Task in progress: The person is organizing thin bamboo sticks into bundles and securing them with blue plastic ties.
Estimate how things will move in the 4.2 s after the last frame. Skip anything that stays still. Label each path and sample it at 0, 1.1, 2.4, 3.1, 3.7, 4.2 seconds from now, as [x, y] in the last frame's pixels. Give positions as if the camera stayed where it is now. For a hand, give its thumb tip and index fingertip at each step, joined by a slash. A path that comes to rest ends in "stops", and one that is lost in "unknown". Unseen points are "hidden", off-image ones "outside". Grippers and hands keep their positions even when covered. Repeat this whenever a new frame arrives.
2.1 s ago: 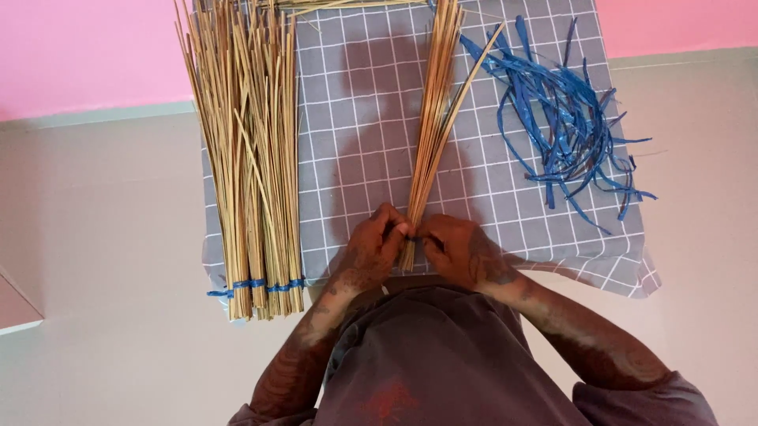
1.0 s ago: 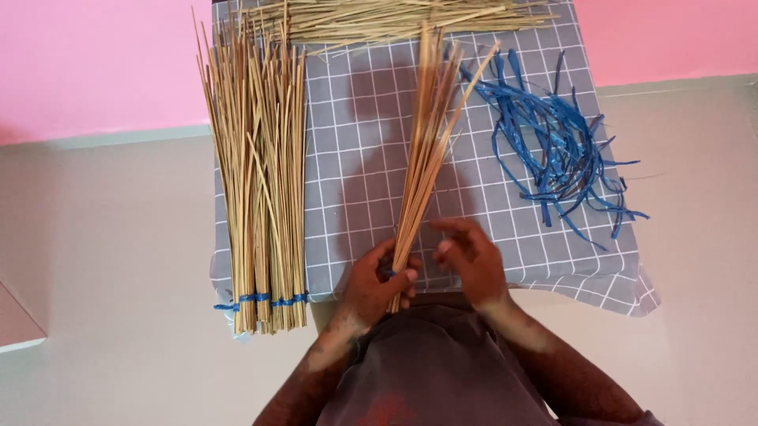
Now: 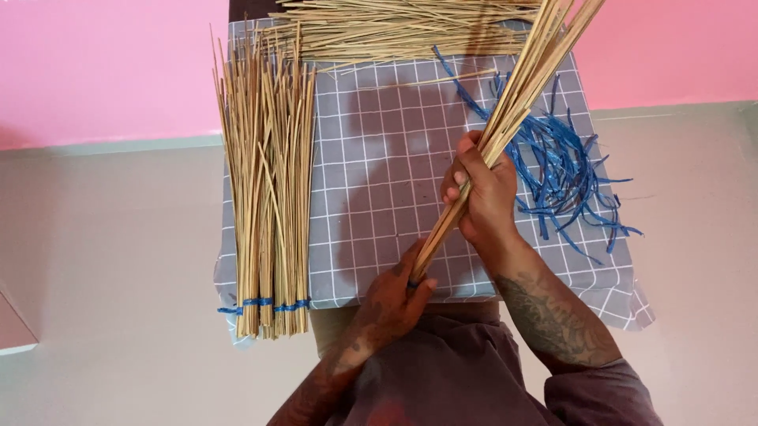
tied bundle of bamboo sticks: [488, 154] [284, 168] [292, 177] stops
blue plastic tie: [457, 83] [457, 83] [457, 83] [509, 69] [533, 79] [551, 53]
left hand: [429, 278]/[423, 239] [279, 266]/[254, 248] [305, 245]/[263, 217] [343, 236]/[329, 222] [395, 242]/[389, 228] [400, 246]/[394, 235]
right hand: [466, 140]/[468, 139] [427, 212]/[420, 190] [469, 119]/[473, 100] [534, 85]/[533, 76] [554, 113]/[563, 95] [582, 92]/[585, 78]

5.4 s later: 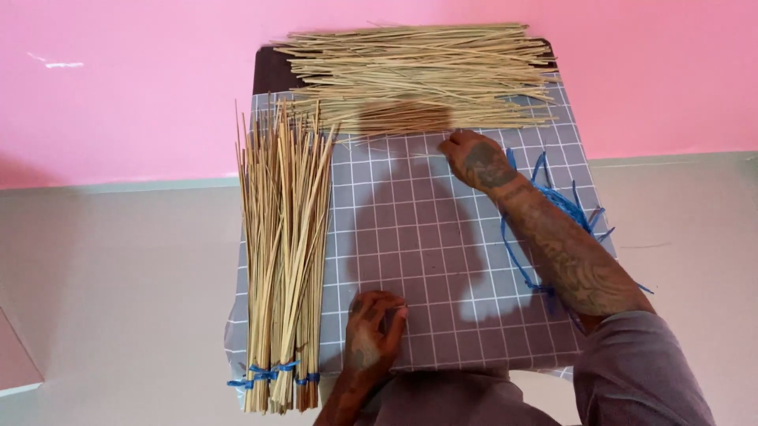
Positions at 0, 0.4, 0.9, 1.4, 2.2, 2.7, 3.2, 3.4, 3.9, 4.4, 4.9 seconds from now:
small bunch of thin bamboo sticks: [415, 154] [481, 95] [405, 211] [383, 205] [381, 201] [383, 196] [386, 213] [384, 215] [358, 246] [426, 255] [272, 231]
thin bamboo stick: hidden hidden hidden hidden hidden [461, 49] [477, 19] [486, 2] [499, 169] hidden hidden
thin bamboo stick: hidden hidden hidden hidden hidden hidden hidden hidden hidden [435, 171] [529, 161]
left hand: [404, 312]/[403, 308] [401, 305]/[399, 294] [402, 254]/[409, 247] [389, 257]/[394, 243] [388, 257]/[392, 245] [388, 255]/[390, 236] [386, 257]/[386, 239] [385, 257]/[385, 239] [386, 256]/[382, 241] [437, 283]/[449, 274] [330, 252]/[332, 244]
right hand: [450, 154]/[443, 149] [467, 135]/[466, 130] [430, 203]/[426, 200] [513, 97]/[512, 81] [524, 55]/[522, 49] [549, 68]/[543, 62] [573, 46]/[570, 46] [586, 46]/[588, 51] [610, 112]/[610, 120] [577, 174]/[566, 174] [757, 162]/outside

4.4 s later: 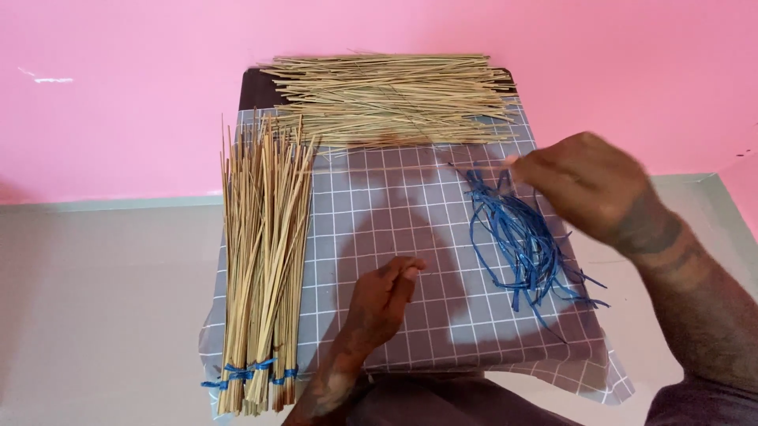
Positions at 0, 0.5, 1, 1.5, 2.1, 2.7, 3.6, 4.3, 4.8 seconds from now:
small bunch of thin bamboo sticks: [400, 243] [259, 221] [443, 251] [439, 243] [363, 206] [350, 188] [320, 219] [362, 194] [369, 187]
thin bamboo stick: [409, 168] [493, 163] [490, 225] [468, 205] [359, 171] [345, 165] hidden hidden hidden
thin bamboo stick: hidden hidden hidden hidden hidden hidden [438, 167] [357, 146] [396, 137]
left hand: [412, 271]/[423, 264] [313, 244]/[316, 237] [395, 279]/[403, 281] [416, 291]/[409, 310] [376, 270]/[379, 296] [353, 261]/[383, 265] [343, 254]/[369, 242] [377, 264]/[391, 252] [374, 267]/[390, 258]
right hand: [529, 169]/[520, 168] [676, 158]/[677, 143] [696, 109]/[695, 93] [551, 87]/[580, 48] [462, 97]/[462, 84] [449, 77]/[441, 66] [514, 60]/[511, 68] [454, 71]/[447, 54] [445, 76]/[433, 60]

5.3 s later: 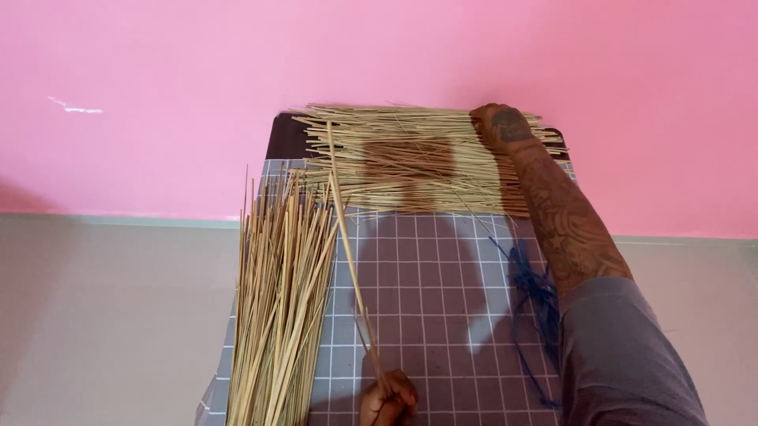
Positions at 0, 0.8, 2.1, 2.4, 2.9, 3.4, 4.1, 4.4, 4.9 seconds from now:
small bunch of thin bamboo sticks: [354, 272] [358, 275] [359, 273] [359, 270] [362, 272] [414, 296] [415, 318] [408, 322] [395, 314]
few thin bamboo sticks: hidden hidden [412, 114] [479, 38] [505, 152] [467, 247] [598, 282] [481, 332] [425, 391]
left hand: [403, 398]/[409, 402] [408, 394]/[414, 404] [407, 398]/[413, 403] [401, 395]/[410, 393] [412, 383]/[410, 363] [446, 423]/[447, 399] outside outside outside
right hand: [482, 127]/[474, 114] [469, 125]/[468, 114] [483, 122]/[471, 117] [506, 76]/[503, 78] [484, 230]/[485, 225] [452, 346]/[450, 336] [539, 329]/[546, 322] [512, 324]/[516, 315] [475, 323]/[483, 321]

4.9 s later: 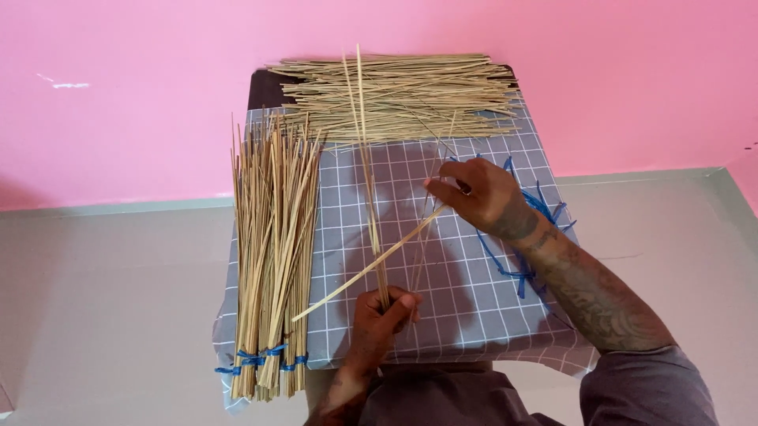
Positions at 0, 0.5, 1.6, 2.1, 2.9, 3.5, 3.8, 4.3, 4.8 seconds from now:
small bunch of thin bamboo sticks: [370, 199] [347, 184] [368, 171] [385, 170] [397, 181] [324, 202] [324, 211] [322, 170] [375, 158]
few thin bamboo sticks: [397, 246] [449, 101] [423, 143] [428, 156] [519, 106] [640, 249] [484, 234] [422, 187] [430, 181]
left hand: [409, 298]/[418, 300] [369, 265]/[390, 254] [400, 259]/[401, 256] [401, 257]/[410, 263] [417, 283]/[420, 282] [375, 255]/[386, 250] [374, 235]/[389, 231] [371, 229]/[368, 214] [397, 238]/[411, 240]
right hand: [433, 188]/[437, 181] [446, 187]/[447, 182] [410, 249]/[412, 244] [399, 257]/[404, 252] [466, 130]/[467, 118] [494, 213]/[503, 218] [427, 260]/[430, 258] [429, 259]/[413, 256] [412, 246]/[412, 240]

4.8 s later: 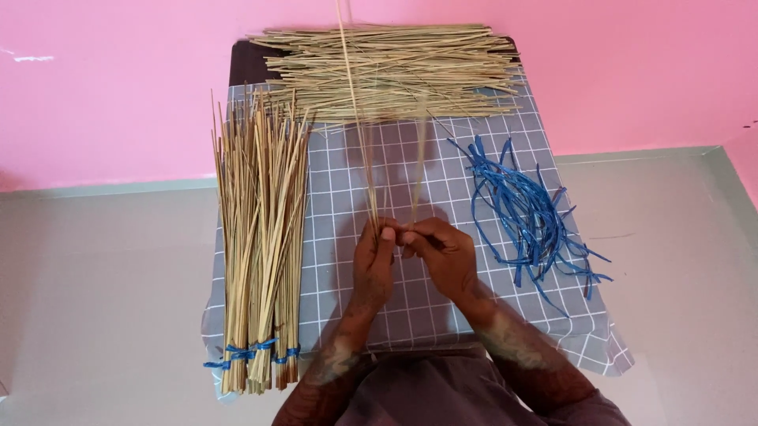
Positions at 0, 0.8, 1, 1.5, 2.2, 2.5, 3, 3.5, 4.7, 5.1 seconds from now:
small bunch of thin bamboo sticks: [361, 142] [286, 160] [293, 160] [305, 152] [324, 150] [332, 153] [290, 182] [293, 171] [332, 179] [283, 196]
thin bamboo stick: hidden [407, 99] [408, 87] [442, 82] [414, 134] [361, 164] hidden hidden hidden hidden
left hand: [385, 226]/[400, 227] [350, 226]/[368, 226] [353, 227]/[370, 227] [360, 229]/[377, 227] [374, 228]/[383, 225] [364, 227]/[378, 233] [349, 234]/[370, 234] [353, 234]/[373, 237] [364, 235]/[372, 233] [343, 237]/[358, 236]
right hand: [401, 234]/[401, 228] [422, 119]/[433, 120] [436, 123]/[435, 119] [467, 93]/[471, 96] [402, 220]/[397, 217] [380, 266]/[380, 264] [349, 108]/[342, 89] [327, 93]/[329, 96] [378, 285]/[379, 275] [413, 154]/[416, 150]

